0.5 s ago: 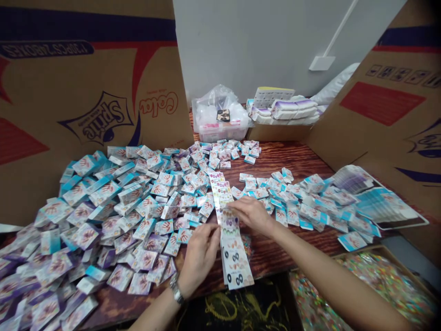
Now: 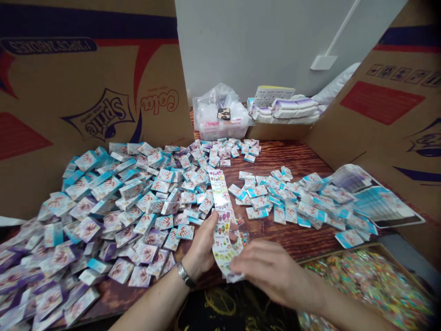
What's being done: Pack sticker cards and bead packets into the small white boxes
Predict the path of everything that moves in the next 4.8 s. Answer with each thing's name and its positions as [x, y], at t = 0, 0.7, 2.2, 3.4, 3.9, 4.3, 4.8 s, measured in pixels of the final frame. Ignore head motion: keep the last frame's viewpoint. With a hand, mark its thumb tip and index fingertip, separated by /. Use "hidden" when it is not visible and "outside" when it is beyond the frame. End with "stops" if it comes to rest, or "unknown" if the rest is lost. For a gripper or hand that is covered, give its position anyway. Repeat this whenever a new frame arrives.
small white and blue box: hidden hidden [245, 193] [228, 233] [232, 246] [228, 250] [227, 245]
long colourful sticker card: [225, 241] [224, 233] [253, 226] [262, 230] [261, 232] [262, 232] [249, 223]
left hand: [218, 210]/[233, 221] [230, 252]/[234, 229] [245, 188]/[245, 188] [230, 231]/[234, 225] [236, 243]/[238, 237] [232, 243]/[236, 240] [224, 231]/[238, 239]
right hand: [243, 272]/[224, 271] [234, 244]/[223, 236] [252, 228]/[250, 227] [261, 234]/[262, 232] [264, 231]/[254, 225] [266, 230]/[261, 228] [252, 226]/[247, 221]

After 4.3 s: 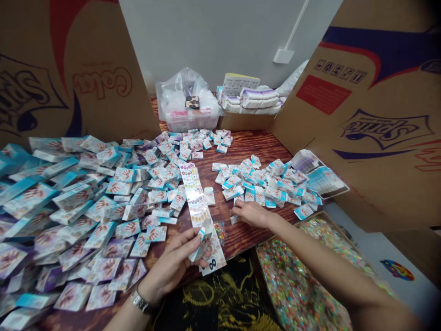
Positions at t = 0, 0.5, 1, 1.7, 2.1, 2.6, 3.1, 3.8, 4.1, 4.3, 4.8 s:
small white and blue box: [200, 245] [200, 239] [196, 241] [197, 231] [195, 232] [201, 229] [201, 232] [194, 227] [192, 224] [194, 225] hidden
long colourful sticker card: [235, 219] [219, 215] [205, 223] [199, 225] hidden hidden hidden hidden hidden hidden hidden
left hand: [203, 238]/[208, 233] [196, 226]/[211, 231] [191, 225]/[207, 232] [198, 241]/[195, 220] [195, 239]/[194, 218] [196, 244]/[202, 224] [195, 242]/[199, 220] [194, 234]/[191, 210] [190, 235]/[186, 212] [189, 234]/[187, 212] [155, 190]/[148, 166]
right hand: [239, 216]/[235, 216] [223, 216]/[218, 212] [217, 236]/[205, 239] [207, 223]/[205, 218] [206, 233]/[199, 227] [202, 230]/[204, 215] [205, 226]/[199, 222] [200, 234]/[195, 215] [198, 224]/[193, 217] [200, 228]/[197, 214] [200, 213]/[192, 193]

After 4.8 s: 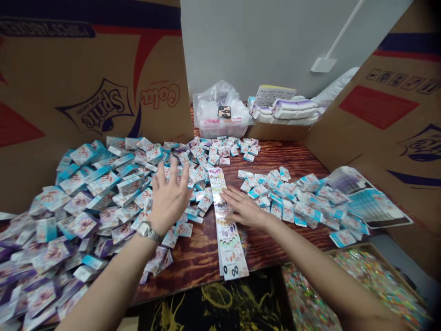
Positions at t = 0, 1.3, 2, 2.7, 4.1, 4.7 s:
small white and blue box: [234, 202] [234, 202] [234, 202] [241, 197] [238, 226] [238, 224]
long colourful sticker card: [227, 225] [226, 227] [232, 234] [256, 224] [248, 221] [242, 219]
left hand: [191, 189]/[189, 167] [230, 235]/[234, 235] [235, 242]/[233, 230] [253, 207]/[253, 203] [231, 236]/[241, 218] [227, 234]/[239, 213]
right hand: [226, 218]/[220, 196] [238, 214]/[230, 208] [234, 237]/[231, 228] [261, 224]/[259, 221] [257, 226]/[247, 223] [252, 222]/[244, 218]

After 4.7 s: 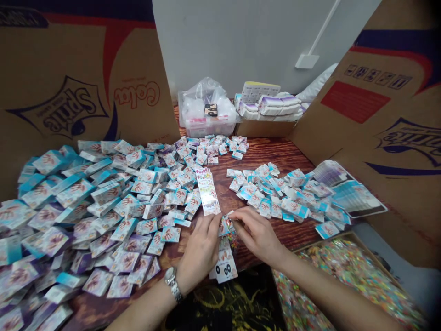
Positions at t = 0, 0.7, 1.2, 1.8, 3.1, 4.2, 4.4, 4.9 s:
long colourful sticker card: [210, 202] [210, 202] [210, 202] [210, 202] [210, 202] [207, 208] [210, 240] [219, 231]
left hand: [213, 236]/[225, 215] [218, 238]/[225, 215] [217, 237]/[225, 219] [214, 236]/[219, 215] [202, 225]/[203, 212] [203, 219]/[222, 228] [208, 218]/[216, 218] [226, 244]/[229, 243]
right hand: [237, 223]/[228, 220] [233, 230]/[226, 228] [229, 225]/[224, 221] [230, 229]/[220, 220] [214, 218]/[208, 207] [224, 226]/[215, 222] [227, 277]/[220, 279] [226, 207]/[222, 206]

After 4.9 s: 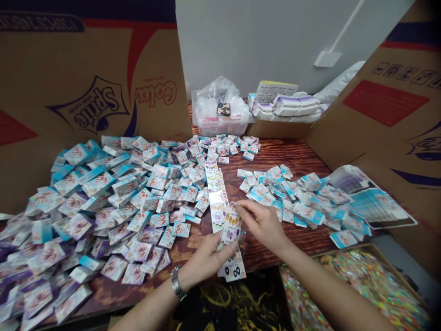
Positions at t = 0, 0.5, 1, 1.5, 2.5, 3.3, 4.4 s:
small white and blue box: hidden hidden hidden hidden [276, 208] [245, 218] [238, 221]
long colourful sticker card: [231, 230] [227, 236] [243, 220] [266, 235] [261, 230] [258, 213] [243, 216]
left hand: [237, 244]/[239, 243] [229, 233]/[235, 231] [238, 227]/[236, 208] [229, 245]/[235, 233] [281, 213]/[277, 200] [240, 226]/[246, 208] [226, 232]/[238, 211]
right hand: [238, 207]/[233, 206] [238, 247]/[225, 242] [247, 223]/[244, 222] [270, 238]/[266, 240] [259, 232]/[256, 226] [267, 216]/[257, 211] [245, 219]/[245, 213]

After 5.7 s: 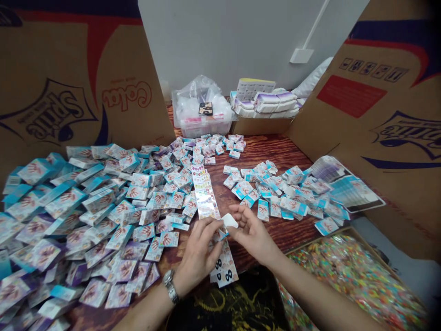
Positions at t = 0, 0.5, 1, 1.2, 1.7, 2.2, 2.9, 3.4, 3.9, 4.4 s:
long colourful sticker card: [207, 207] [207, 207] [207, 207] [207, 207] [207, 207] [210, 227] [211, 226] [212, 229] [215, 232] [210, 233]
left hand: [219, 241]/[224, 224] [218, 241]/[219, 217] [220, 242]/[216, 215] [219, 242]/[215, 215] [176, 205]/[173, 187] [200, 232]/[207, 223] [215, 252]/[220, 239] [217, 257]/[222, 243] [209, 240]/[210, 225] [214, 223]/[215, 219]
right hand: [229, 227]/[229, 212] [226, 225]/[223, 222] [230, 234]/[223, 218] [227, 240]/[220, 222] [215, 215]/[207, 206] [207, 220]/[203, 213] [207, 213]/[202, 204] [210, 223]/[201, 206] [210, 216]/[205, 212] [212, 221]/[205, 207]

